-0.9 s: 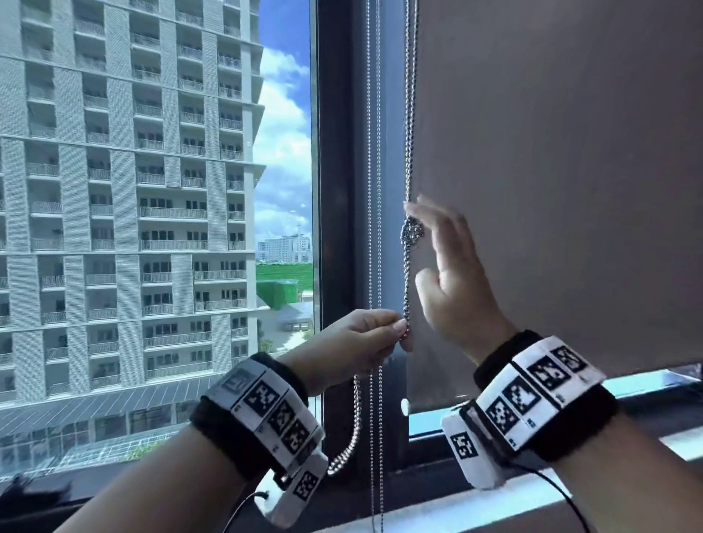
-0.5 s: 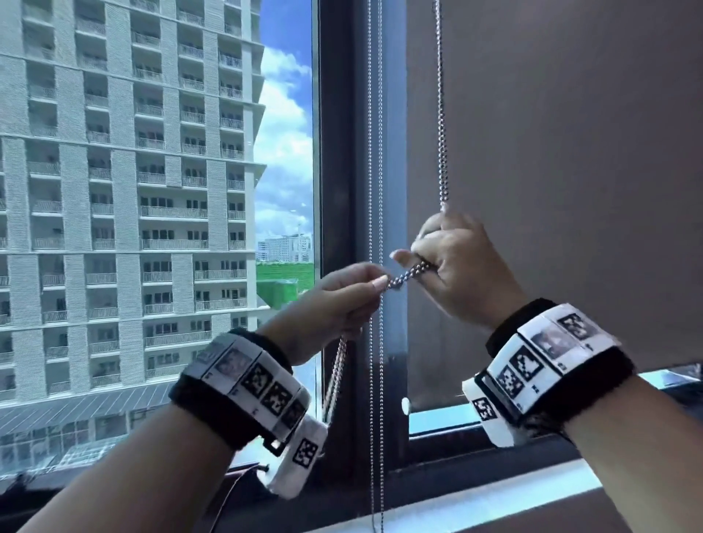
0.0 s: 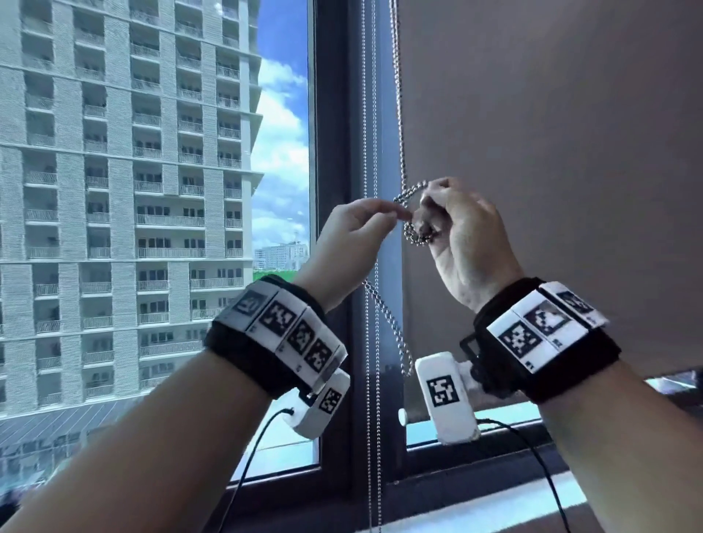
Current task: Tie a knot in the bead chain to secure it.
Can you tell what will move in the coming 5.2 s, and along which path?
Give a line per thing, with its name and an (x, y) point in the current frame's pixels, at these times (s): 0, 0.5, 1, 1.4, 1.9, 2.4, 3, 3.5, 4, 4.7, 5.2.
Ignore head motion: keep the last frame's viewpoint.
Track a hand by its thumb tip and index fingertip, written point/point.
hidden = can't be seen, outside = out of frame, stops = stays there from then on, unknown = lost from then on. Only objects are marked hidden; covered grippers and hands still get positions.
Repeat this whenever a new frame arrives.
metal bead chain with knot: (415, 232) (415, 237) (414, 238) (410, 231) (411, 242) (415, 222) (395, 221) (395, 236) (399, 235) (390, 224) (416, 235)
left hand: (390, 218)/(414, 221) (398, 225)/(397, 222) (423, 211)/(418, 220) (402, 215)/(417, 223) (411, 221)/(419, 233) (429, 237)/(437, 240) (399, 234)/(410, 244) (401, 249)/(402, 247) (389, 268)/(415, 241) (393, 203)/(392, 203) (395, 221)/(398, 215)
right hand: (427, 192)/(429, 204) (437, 202)/(431, 208) (425, 198)/(417, 196) (428, 214)/(411, 208) (411, 213)/(404, 227) (422, 195)/(412, 225) (448, 194)/(440, 221) (404, 309)/(404, 337) (405, 310)/(406, 341) (430, 227)/(419, 219) (406, 201)/(400, 208)

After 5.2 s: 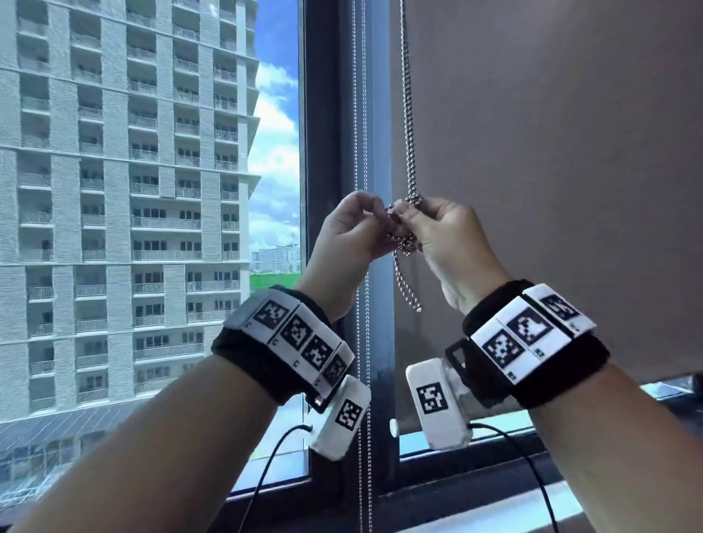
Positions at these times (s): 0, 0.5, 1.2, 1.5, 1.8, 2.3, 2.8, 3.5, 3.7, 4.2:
metal bead chain with knot: (405, 240) (403, 230) (408, 234) (421, 216) (411, 221) (399, 237) (394, 239) (405, 239) (409, 239) (413, 242)
left hand: (384, 224)/(386, 218) (375, 210)/(394, 204) (406, 198)/(408, 210) (391, 201)/(398, 234) (376, 194)/(380, 232) (387, 278)/(382, 306) (388, 285)/(391, 313) (398, 295)/(405, 325) (402, 300)/(412, 327) (419, 341)/(420, 335)
right hand: (395, 204)/(388, 210) (402, 202)/(407, 215) (400, 206)/(389, 213) (406, 217)/(414, 226) (392, 224)/(397, 228) (385, 246)/(390, 239) (383, 261)/(378, 280) (393, 266)/(389, 286) (394, 269)/(391, 289) (391, 287)/(389, 290)

